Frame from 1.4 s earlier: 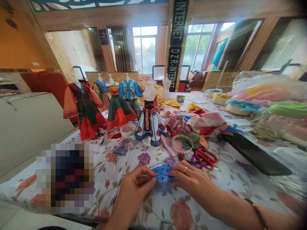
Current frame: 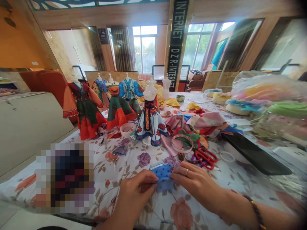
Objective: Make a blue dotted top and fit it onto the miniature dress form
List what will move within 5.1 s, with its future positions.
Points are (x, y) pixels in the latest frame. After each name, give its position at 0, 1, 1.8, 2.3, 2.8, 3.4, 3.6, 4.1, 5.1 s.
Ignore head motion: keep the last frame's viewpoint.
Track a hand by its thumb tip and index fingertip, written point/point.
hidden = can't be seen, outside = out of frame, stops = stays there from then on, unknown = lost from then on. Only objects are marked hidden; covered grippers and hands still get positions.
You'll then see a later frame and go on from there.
left hand: (155, 185)/(158, 182) (155, 190)/(161, 190) (155, 191)/(162, 193) (155, 191)/(163, 194) (155, 192)/(164, 195) (156, 192)/(163, 198) (155, 194)/(163, 197) (170, 214)/(169, 193) (167, 212)/(168, 192)
right hand: (179, 178)/(170, 178) (176, 183)/(169, 181) (178, 187)/(170, 183) (177, 190)/(169, 185) (176, 192)/(171, 189) (177, 195)/(172, 189) (177, 195)/(173, 190) (176, 200)/(177, 197) (171, 200)/(169, 197)

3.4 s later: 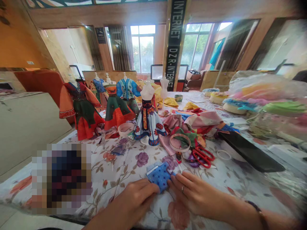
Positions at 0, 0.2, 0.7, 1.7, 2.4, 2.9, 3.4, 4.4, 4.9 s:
blue dotted fabric piece: (160, 176) (160, 176) (160, 175) (161, 175) (161, 175) (158, 176) (157, 174) (153, 172) (153, 170)
left hand: (154, 191)/(160, 197) (153, 193)/(160, 196) (167, 213)/(167, 192) (165, 210)/(165, 191) (165, 211)/(165, 194) (148, 177)/(150, 167) (156, 193)/(150, 191) (152, 189)/(152, 185) (151, 186)/(153, 182)
right hand: (175, 193)/(170, 188) (175, 194)/(170, 189) (174, 199)/(174, 196) (169, 199)/(166, 196) (169, 197)/(165, 193) (165, 189)/(161, 189) (169, 177)/(164, 177) (162, 177)/(159, 178) (163, 177)/(157, 181)

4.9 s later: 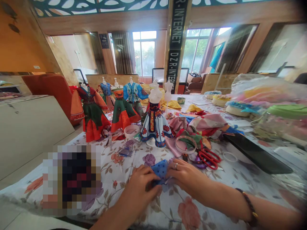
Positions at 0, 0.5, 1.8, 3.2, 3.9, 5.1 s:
left hand: (160, 187)/(162, 182) (158, 183)/(162, 180) (159, 178)/(162, 181) stops
right hand: (172, 178)/(166, 182) (170, 177)/(166, 179) (170, 178)/(164, 181) (174, 189)/(164, 184) (175, 183)/(166, 184) (167, 169)/(164, 171)

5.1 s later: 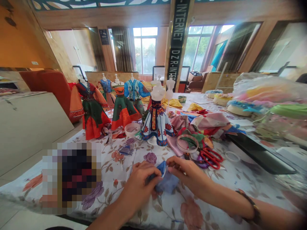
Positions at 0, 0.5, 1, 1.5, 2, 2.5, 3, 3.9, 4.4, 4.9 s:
left hand: (161, 177)/(162, 183) (153, 167)/(158, 171) (162, 176)/(165, 178) (162, 174)/(168, 175) (164, 175)/(169, 175) (162, 180)/(167, 176) (165, 175)/(168, 175) (164, 174)/(170, 173) (162, 179)/(166, 172) (164, 183)/(170, 175)
right hand: (168, 168)/(166, 170) (169, 175)/(170, 185) (166, 178)/(167, 190) (166, 177)/(165, 189) (166, 177)/(164, 187) (167, 178)/(168, 190) (167, 176)/(166, 187) (168, 174)/(167, 187) (167, 172)/(168, 187) (168, 177)/(168, 191)

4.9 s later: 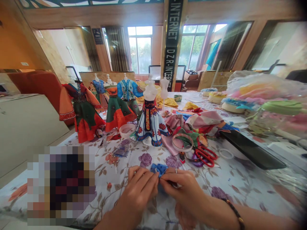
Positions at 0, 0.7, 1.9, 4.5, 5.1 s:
left hand: (156, 186)/(163, 177) (158, 172)/(165, 173) (159, 177)/(160, 179) (145, 109)/(143, 106) (142, 151)/(148, 148)
right hand: (163, 179)/(162, 193) (162, 175)/(159, 185) (161, 178)/(164, 186) unknown

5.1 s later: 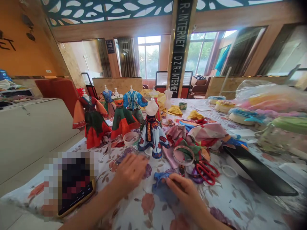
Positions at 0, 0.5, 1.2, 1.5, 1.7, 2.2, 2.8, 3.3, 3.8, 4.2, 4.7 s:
blue dotted fabric piece: (162, 182) (161, 183) (156, 185) (154, 186) (153, 186) (153, 183) stops
left hand: (143, 163)/(148, 160) (155, 191)/(155, 183) (149, 187)/(146, 187) (146, 192)/(144, 177) (149, 183)/(146, 176) (149, 180)/(143, 181) (148, 183)/(146, 181) (148, 182)/(147, 184) (148, 186)/(147, 182) stops
right hand: (165, 179)/(167, 190) (165, 179)/(162, 187) (163, 184)/(169, 193) (164, 188)/(168, 198) (163, 191)/(166, 201) (164, 189)/(163, 195) (160, 191)/(158, 197) (163, 184)/(161, 188) (163, 186)/(159, 190) (162, 187)/(159, 189) (163, 190)/(161, 191)

